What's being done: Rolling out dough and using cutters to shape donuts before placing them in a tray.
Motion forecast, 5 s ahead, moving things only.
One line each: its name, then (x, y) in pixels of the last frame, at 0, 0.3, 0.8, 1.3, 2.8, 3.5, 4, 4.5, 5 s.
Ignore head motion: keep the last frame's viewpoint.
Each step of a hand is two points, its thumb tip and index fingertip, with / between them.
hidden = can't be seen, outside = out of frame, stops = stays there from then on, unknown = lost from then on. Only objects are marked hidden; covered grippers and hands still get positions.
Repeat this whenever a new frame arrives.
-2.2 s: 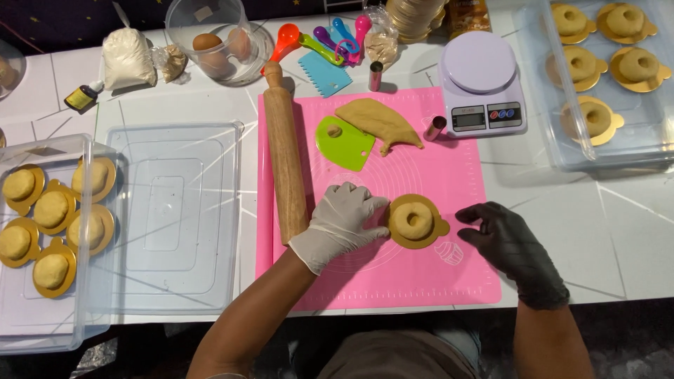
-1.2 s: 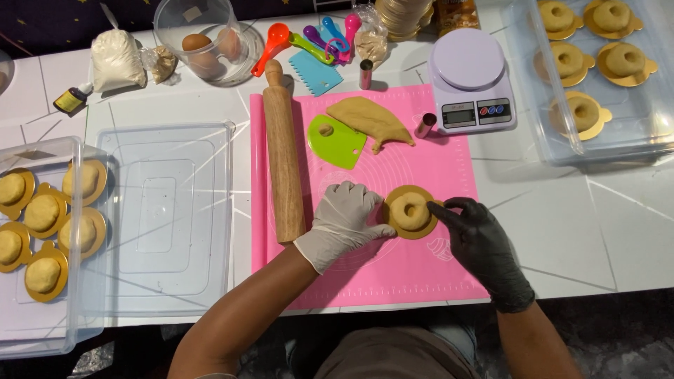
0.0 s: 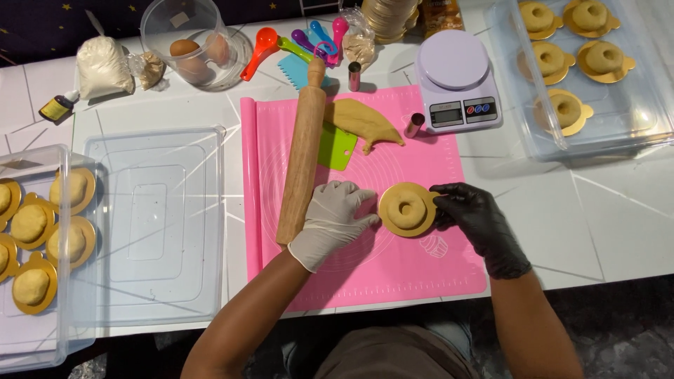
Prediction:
ring donut on gold board: (408, 210) (414, 208) (516, 165) (652, 97) (640, 96) hidden hidden (630, 107) (630, 107)
wooden rolling pin: (302, 163) (285, 165) (270, 166) stops
left hand: (378, 223)/(371, 197) (362, 206)/(356, 187) (331, 204)/(324, 186) (321, 223)/(317, 207) (318, 217)/(317, 201) (317, 216)/(315, 201) (317, 215)/(317, 200) (320, 222)/(317, 204) (324, 217)/(325, 202)
right hand: (437, 199)/(435, 189) (443, 199)/(441, 187) (538, 167)/(541, 155) (673, 106)/outside (665, 116)/(658, 116) unknown

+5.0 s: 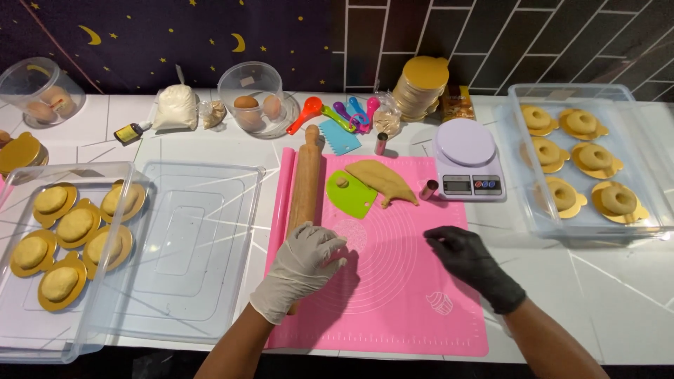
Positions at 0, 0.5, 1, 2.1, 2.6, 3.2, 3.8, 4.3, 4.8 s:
green dough scraper: (352, 195) (352, 195) (357, 194) (372, 221) (399, 234) (418, 236) (431, 236) (453, 231) (441, 242)
small dough ball: (341, 182) (341, 182) hidden (356, 223) (382, 235) (399, 238) (416, 240) (436, 236) (423, 239)
left hand: (342, 260)/(346, 245) (340, 247)/(340, 232) (331, 177)/(334, 158) (350, 236)/(343, 215) (370, 247)/(372, 226) (397, 251)/(389, 235) (401, 243)/(399, 240) (424, 239)/(422, 236) (428, 250)/(419, 239)
right hand: (429, 239)/(425, 232) (356, 228)/(363, 202) (359, 231)/(366, 204) (393, 226)/(396, 219) (438, 229)/(436, 230) (482, 222)/(477, 218) (481, 229)/(474, 229) (481, 226)/(481, 236) (456, 240)/(454, 226)

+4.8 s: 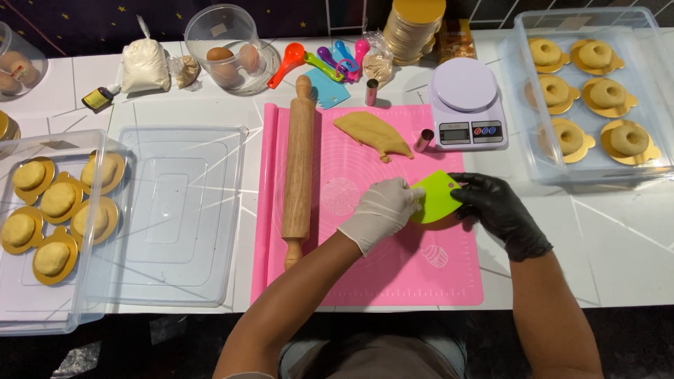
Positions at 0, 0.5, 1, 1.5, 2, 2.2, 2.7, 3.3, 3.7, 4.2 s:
green dough scraper: (437, 197) (432, 207) (416, 170) (378, 133) (364, 111) (358, 102) (355, 117) (362, 116) (374, 135) (404, 185)
small dough ball: (418, 195) (401, 208) (384, 222) stops
flat dough slab: (374, 134) (374, 134) (374, 134) (374, 134) (366, 131) (360, 130) (361, 132) (361, 134) (375, 134) (380, 136)
left hand: (423, 206)/(414, 195) (375, 233)/(388, 219) (338, 173)/(356, 158) (332, 139)/(342, 127) (331, 146)/(352, 129) (335, 145)/(353, 132) (341, 141)/(354, 132) (348, 135)/(354, 124) (338, 141)/(355, 128) (353, 131)/(348, 105)
right hand: (452, 194)/(451, 180) (450, 203)/(446, 177) (437, 174)/(434, 165) (405, 141)/(395, 129) (385, 122)/(377, 99) (373, 112)/(367, 88) (358, 125)/(354, 94) (378, 137)/(369, 106) (395, 160)/(383, 131) (419, 194)/(415, 166)

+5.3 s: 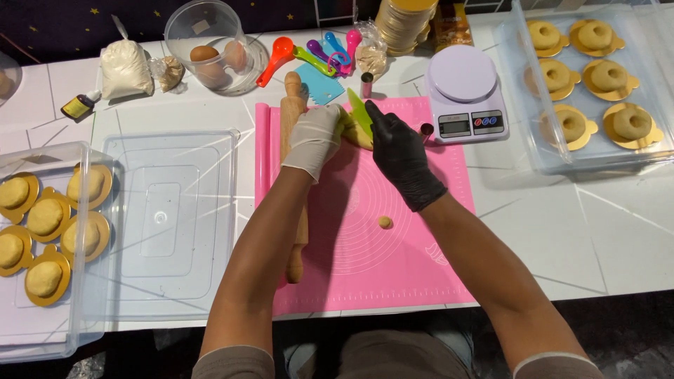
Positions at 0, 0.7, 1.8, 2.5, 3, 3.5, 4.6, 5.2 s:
green dough scraper: (360, 113) (365, 116) (389, 157) (387, 152) (376, 140) (359, 125) (367, 133) (374, 140)
flat dough slab: (359, 135) (362, 135) (401, 139) stops
folded dough piece: hidden (349, 124) (351, 134) (351, 135) (346, 136) (346, 142) (331, 147) (396, 160)
left hand: (343, 125)/(342, 125) (355, 132)/(348, 114) (346, 138)/(347, 127) (348, 134)/(346, 120) (358, 144)/(350, 131) (354, 146)/(352, 137) (331, 150)/(341, 130) (334, 162)/(341, 143)
right hand: (379, 127)/(370, 104) (382, 129)/(372, 103) (404, 168)/(401, 140) (402, 166)/(399, 139) (387, 156)/(391, 130) (370, 141)/(369, 113) (371, 150)/(373, 121) (404, 160)/(407, 145)

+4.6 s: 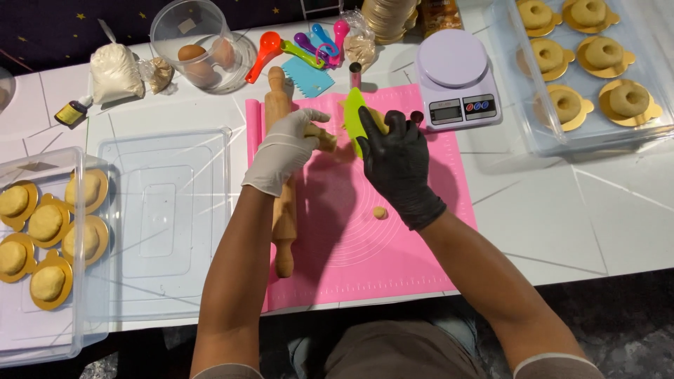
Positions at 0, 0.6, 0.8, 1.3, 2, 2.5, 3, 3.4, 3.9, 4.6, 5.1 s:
folded dough piece: (321, 138) (384, 146) (461, 81) (459, 152) (467, 144) (460, 160) (460, 156) (466, 120) (462, 53) (469, 53) (469, 53)
left hand: (321, 141)/(330, 120) (325, 153)/(330, 134) (315, 147)/(314, 139) (318, 150)/(313, 144) (317, 151)/(312, 145) (313, 149)/(308, 149) (314, 149)/(309, 150) (315, 149)/(309, 150) (313, 150)/(309, 151) stops
right hand: (360, 138)/(361, 108) (393, 146)/(394, 130) (473, 92)/(477, 82) (473, 143)/(474, 142) (486, 139)/(480, 137) (478, 156)/(473, 152) (480, 155)/(476, 151) (486, 121)/(484, 113) (486, 48)/(478, 36) (439, 198)/(424, 196) (401, 203)/(394, 192)

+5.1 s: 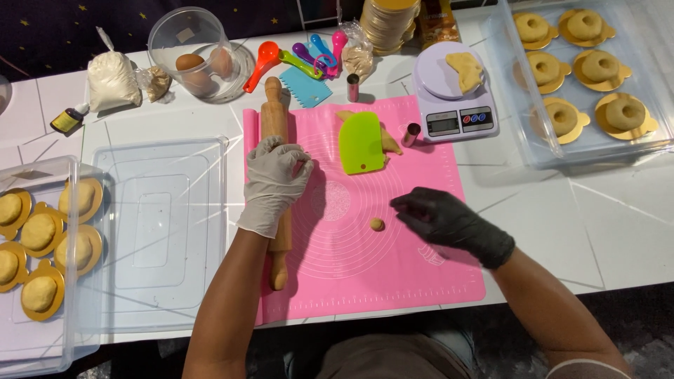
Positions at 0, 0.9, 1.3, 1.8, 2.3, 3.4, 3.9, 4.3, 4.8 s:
green dough scraper: (361, 143) (361, 143) (363, 144) (348, 137) (325, 131) (312, 129) (307, 129) (304, 128) (300, 127)
small dough ball: (377, 224) (448, 74) stops
flat dough slab: (388, 141) (388, 141) (388, 141) (388, 141) (388, 141) (361, 125) (369, 134) stops
small dough scrap: hidden hidden hidden hidden hidden hidden (370, 193) (445, 148) (454, 84)
left hand: (307, 166)/(307, 159) (310, 164)/(306, 165) (344, 154)/(332, 151) (339, 139)/(334, 140) (311, 136)/(310, 135) (295, 135)/(298, 133) (291, 133)/(293, 131) stops
right hand: (397, 217)/(391, 206) (461, 74)/(457, 66) (410, 181)/(402, 176) (398, 174)/(395, 164) (384, 168)/(385, 162) (357, 150)/(359, 148) (373, 198)/(375, 190) (444, 153)/(450, 145) (474, 96)/(472, 84)

